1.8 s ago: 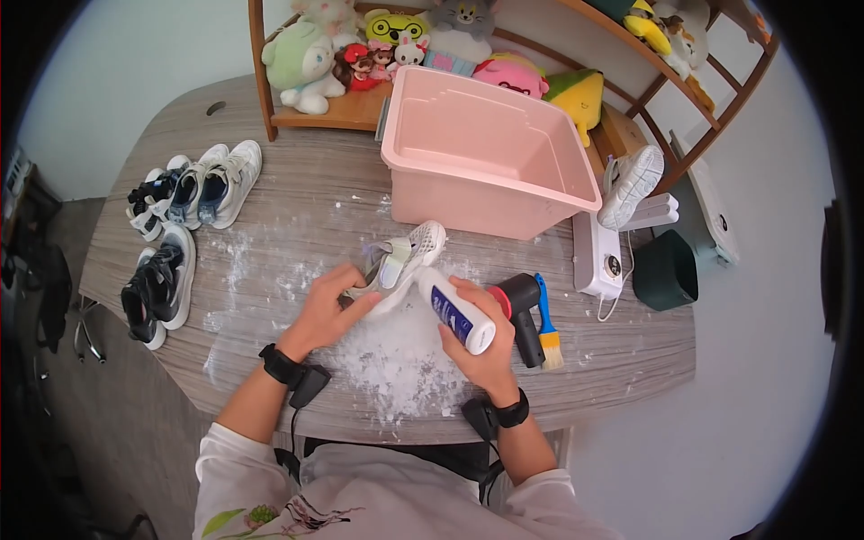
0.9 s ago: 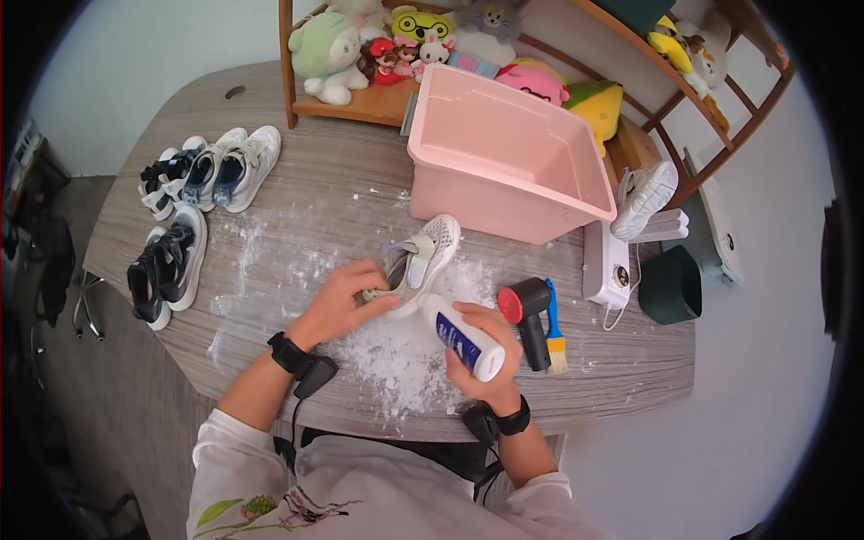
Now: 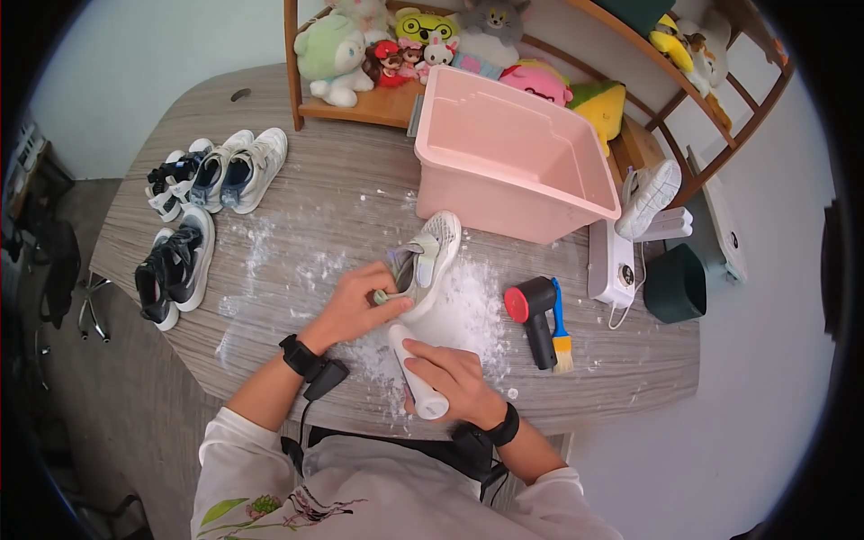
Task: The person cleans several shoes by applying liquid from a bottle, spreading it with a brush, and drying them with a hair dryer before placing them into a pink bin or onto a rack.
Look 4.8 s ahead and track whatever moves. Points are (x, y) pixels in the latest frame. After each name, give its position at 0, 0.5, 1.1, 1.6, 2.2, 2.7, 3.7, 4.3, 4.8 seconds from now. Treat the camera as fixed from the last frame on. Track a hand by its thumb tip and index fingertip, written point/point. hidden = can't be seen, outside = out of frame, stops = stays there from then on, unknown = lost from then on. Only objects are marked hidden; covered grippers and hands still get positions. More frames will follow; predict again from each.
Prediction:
white mesh sneaker with pale green straps: (425, 265) (426, 262) (421, 283) (418, 293) (404, 323) (407, 359) (408, 360) (407, 350) (402, 316)
white bottle with blue label: (419, 371) (441, 366) (518, 311) (516, 315) (514, 318) (495, 299) (500, 318) (504, 331) (493, 319)
left hand: (407, 304)/(390, 301) (406, 303)/(387, 301) (384, 295)/(380, 283) (380, 275)/(377, 264) (381, 278)/(391, 265) (409, 315)/(414, 302) (409, 316)/(414, 304) (401, 301)/(405, 290) (380, 271)/(378, 260)
right hand: (412, 389)/(409, 359) (431, 378)/(437, 352) (503, 319)/(527, 290) (508, 319)/(523, 295) (506, 318)/(519, 293) (488, 308)/(505, 282) (500, 322)/(516, 294) (506, 329)/(513, 304) (492, 318)/(501, 297)

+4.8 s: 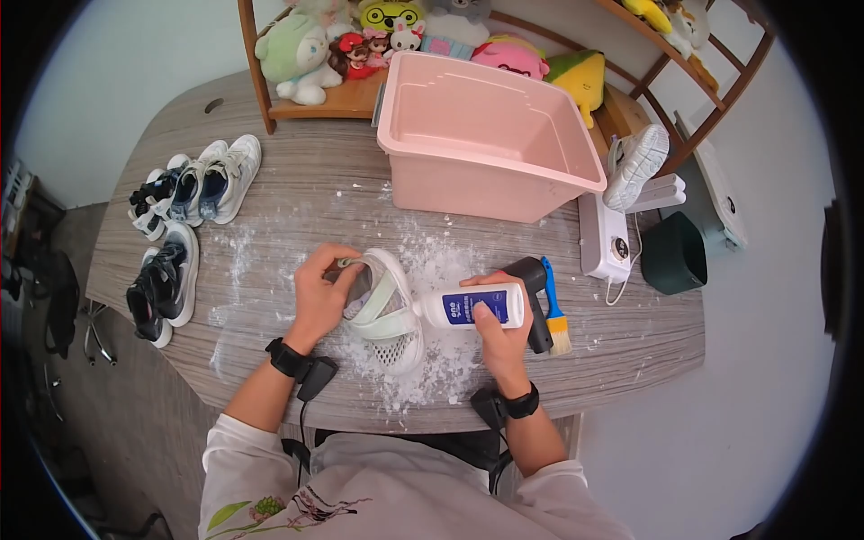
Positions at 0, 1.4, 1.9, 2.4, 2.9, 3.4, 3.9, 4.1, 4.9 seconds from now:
white mesh sneaker with pale green straps: (385, 310) (413, 270) stops
white bottle with blue label: (474, 306) (589, 313) (579, 301) (579, 312) stops
black and red hair dryer: (529, 288) (529, 288) (529, 288) (521, 298) (504, 270) (491, 259) stops
left hand: (358, 266)/(355, 256) (380, 290)/(366, 268) (383, 305)/(376, 283) (386, 305)/(376, 287) (387, 307)/(377, 287) (385, 302)/(375, 284) stops
right hand: (473, 306)/(482, 283) (570, 292)/(597, 289) (560, 285)/(589, 292) (510, 313)/(540, 275) (508, 282)/(528, 251) (515, 258)/(500, 253) (518, 260)/(500, 244) (522, 260)/(502, 247) (521, 262)/(500, 264)

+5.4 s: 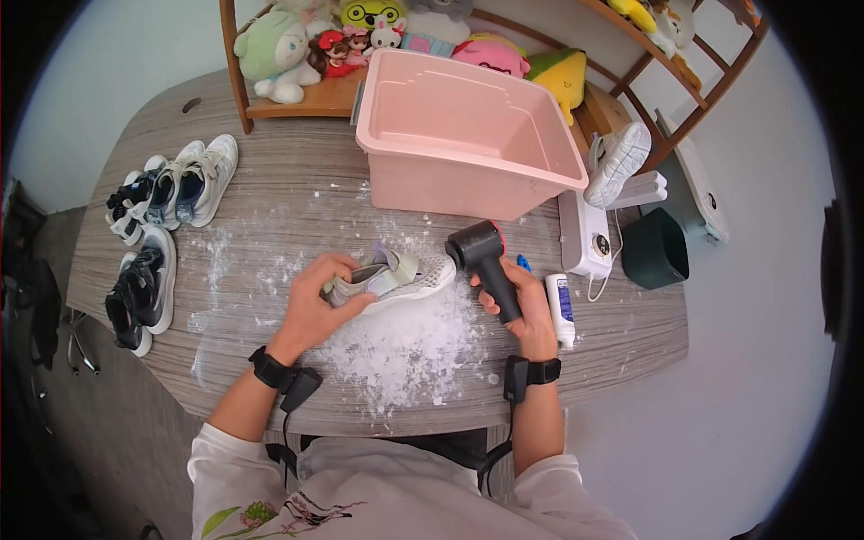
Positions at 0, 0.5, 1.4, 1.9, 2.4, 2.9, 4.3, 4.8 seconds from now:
white mesh sneaker with pale green straps: (393, 279) (391, 272) (391, 275) (385, 269) (384, 259) (381, 260) (396, 288) (377, 311)
black and red hair dryer: (482, 258) (482, 253) (461, 258) (437, 280) (428, 302) (406, 345) (452, 265) (436, 279)
left hand: (370, 299)/(346, 283) (368, 292)/(342, 282) (377, 306)/(350, 310) (377, 307)/(357, 315) (374, 302)/(353, 312) (367, 291)/(344, 306) (343, 299)/(346, 282) (334, 279)/(336, 264)
right hand: (505, 257)/(487, 264) (506, 255)/(481, 249) (481, 272)/(482, 241) (460, 292)/(460, 256) (457, 308)/(442, 274) (437, 357)/(416, 317) (483, 267)/(464, 265) (473, 277)/(455, 269)

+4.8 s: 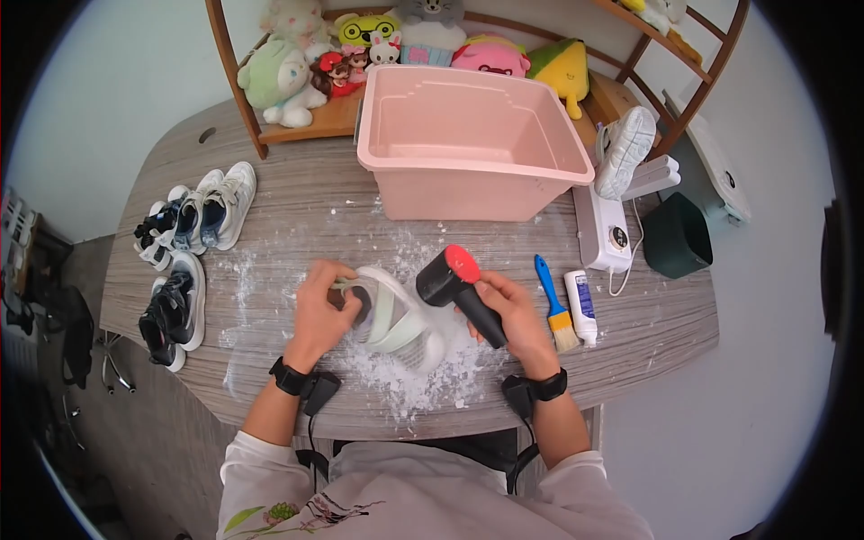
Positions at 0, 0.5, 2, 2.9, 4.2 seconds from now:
white mesh sneaker with pale green straps: (394, 319) (404, 360) (361, 302) (372, 299) (432, 318)
black and red hair dryer: (454, 285) (451, 278) (432, 302) (480, 253) (490, 257)
left hand: (352, 291)/(352, 276) (382, 314)/(397, 303) (319, 270)/(324, 258) (323, 270)/(328, 259) (386, 320)/(393, 301)
right hand: (484, 281)/(467, 274) (478, 277)/(459, 272) (460, 299)/(441, 296) (486, 274)/(501, 253) (427, 352)/(461, 310)

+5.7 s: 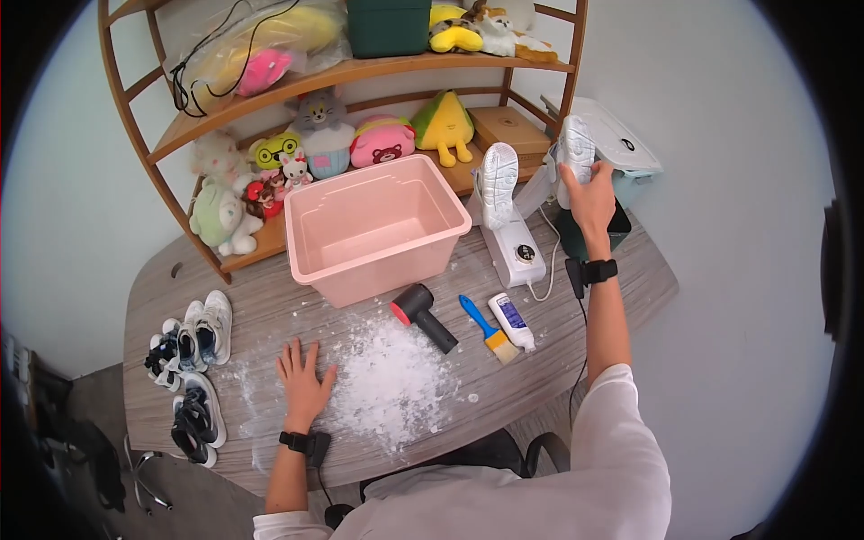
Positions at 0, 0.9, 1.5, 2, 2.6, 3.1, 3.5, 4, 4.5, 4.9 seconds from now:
white mesh sneaker with pale green straps: (575, 155) (555, 153) (557, 159) (553, 162) (555, 166) (556, 177) stops
black sneaker with white sole: (203, 409) (203, 409) (203, 409) (203, 409) (203, 409) (203, 409) (203, 409) (203, 409) (217, 404) (297, 371)
right hand: (563, 167)/(595, 169) (553, 153)/(580, 150) (550, 173)/(577, 168) (545, 174)/(573, 168) (544, 182)/(567, 181) (541, 193)/(563, 204) (537, 222)/(552, 225) (470, 319)/(476, 319) (455, 359)/(461, 356) (465, 360)/(469, 356)

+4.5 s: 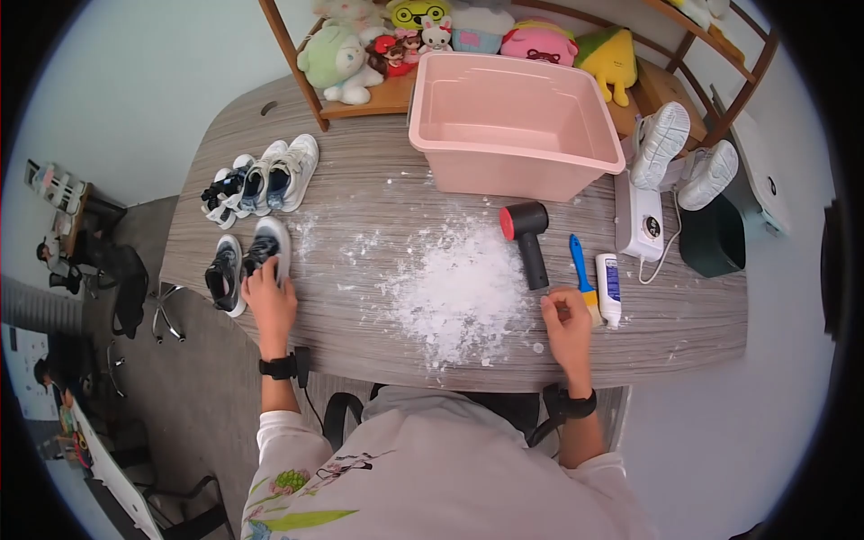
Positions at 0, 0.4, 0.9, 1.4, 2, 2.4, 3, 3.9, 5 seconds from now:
blue-handled brush: (585, 282) (585, 282) (580, 274) (602, 293) (407, 293) (425, 289) (453, 271) (464, 268) (487, 262)
black sneaker with white sole: (266, 254) (371, 244) (431, 222) stops
left hand: (286, 280)/(274, 259) (374, 282)/(381, 264) (422, 241)/(409, 192) (416, 222)/(408, 191) stops
right hand: (545, 301)/(551, 300) (554, 308)/(561, 305) (571, 289)/(585, 273) (577, 286)/(589, 276) (390, 288)/(393, 278) (406, 279)/(413, 276) (434, 261)/(441, 258) (444, 260)/(452, 257) (473, 252)/(480, 249)

